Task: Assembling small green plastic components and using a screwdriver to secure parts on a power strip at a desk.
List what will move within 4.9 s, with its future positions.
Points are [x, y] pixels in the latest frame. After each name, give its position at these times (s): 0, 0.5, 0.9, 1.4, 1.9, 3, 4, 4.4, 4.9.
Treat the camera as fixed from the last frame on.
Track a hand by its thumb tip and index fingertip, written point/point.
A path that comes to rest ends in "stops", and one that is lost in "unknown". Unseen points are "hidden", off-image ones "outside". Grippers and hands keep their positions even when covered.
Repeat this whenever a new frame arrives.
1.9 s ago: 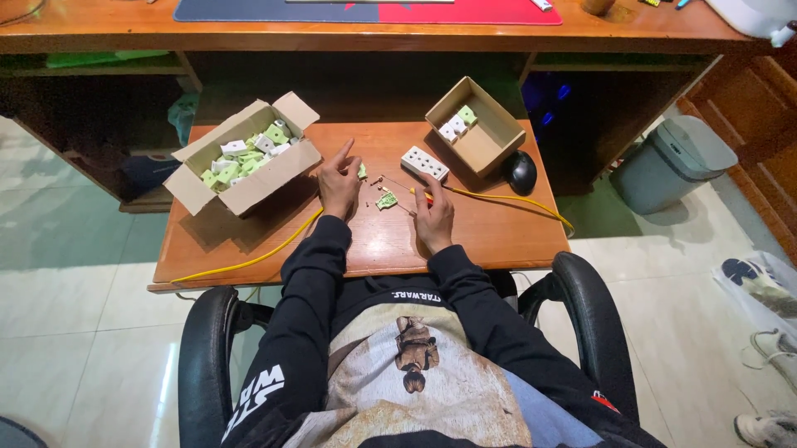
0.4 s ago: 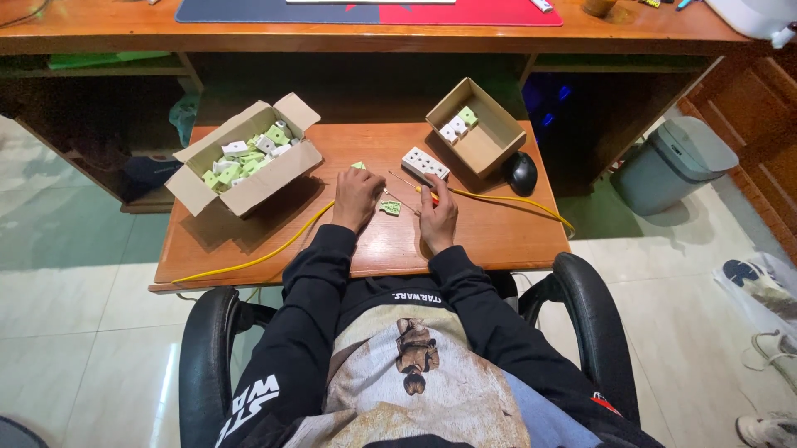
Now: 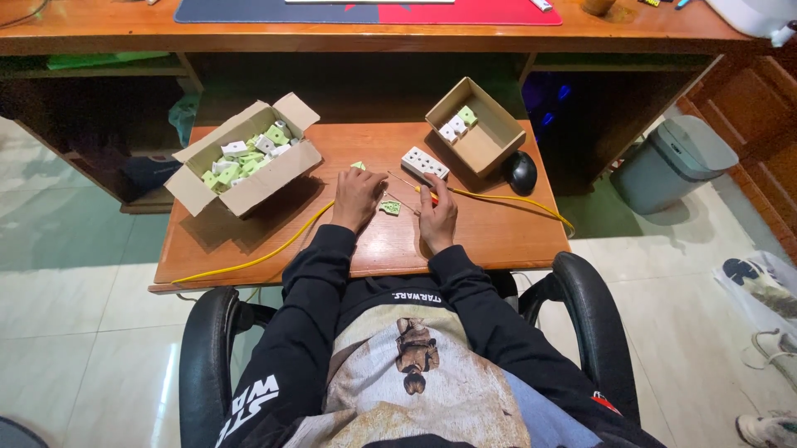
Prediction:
left hand: [386, 187]/[388, 179] [380, 186]/[382, 180] [383, 185]/[382, 182] [384, 189]/[386, 181] [373, 177]/[379, 170] [374, 187]/[380, 177] stops
right hand: [424, 185]/[424, 173] [425, 184]/[423, 171] [425, 184]/[423, 172] [424, 183]/[422, 172] [419, 185]/[417, 180] [415, 186]/[410, 186] [420, 186]/[420, 174] stops

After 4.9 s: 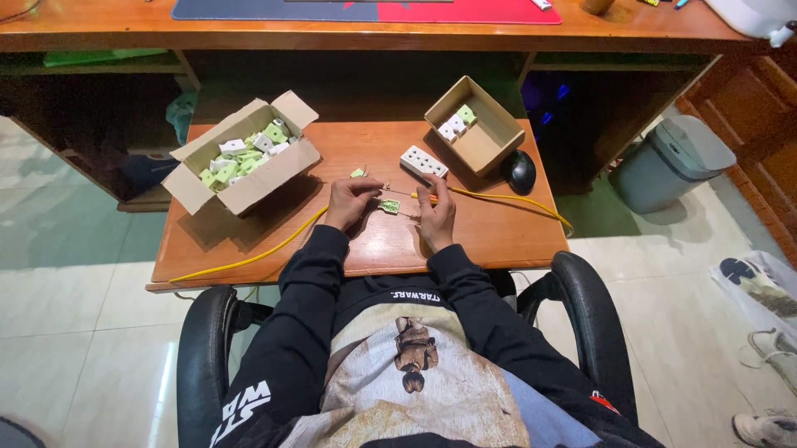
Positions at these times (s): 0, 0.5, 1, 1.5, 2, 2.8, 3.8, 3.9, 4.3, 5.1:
left hand: [379, 191]/[386, 182] [379, 192]/[385, 182] [379, 192]/[385, 182] [379, 192]/[387, 182] [380, 192]/[383, 177] [393, 189]/[391, 182] [381, 184]/[378, 177] [381, 182]/[377, 175] [375, 174]/[375, 170] [382, 187]/[382, 172]

